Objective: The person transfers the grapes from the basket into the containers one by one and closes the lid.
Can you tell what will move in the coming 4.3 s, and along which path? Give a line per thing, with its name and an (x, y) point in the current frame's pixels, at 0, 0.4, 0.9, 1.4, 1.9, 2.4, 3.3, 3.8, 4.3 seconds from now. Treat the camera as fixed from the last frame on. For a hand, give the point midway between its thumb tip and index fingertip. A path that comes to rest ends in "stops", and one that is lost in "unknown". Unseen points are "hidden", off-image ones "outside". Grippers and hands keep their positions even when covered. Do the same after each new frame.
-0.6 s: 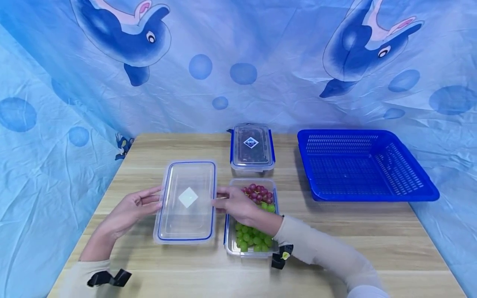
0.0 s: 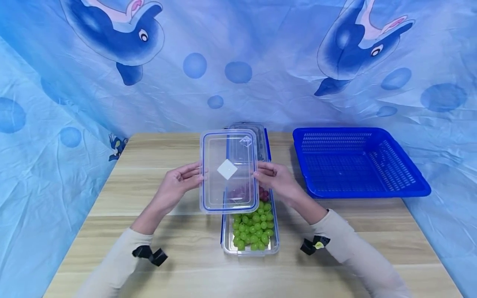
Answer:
clear plastic lid with blue seal: (229, 171) (246, 158) (252, 149) (255, 152) (254, 173) (253, 187) (249, 211) stops
left hand: (197, 171) (216, 160) (222, 156) (222, 157) (221, 168) (222, 183) (221, 208) stops
right hand: (250, 170) (265, 159) (272, 153) (273, 156) (273, 164) (272, 173) (266, 200) (265, 202) (266, 204)

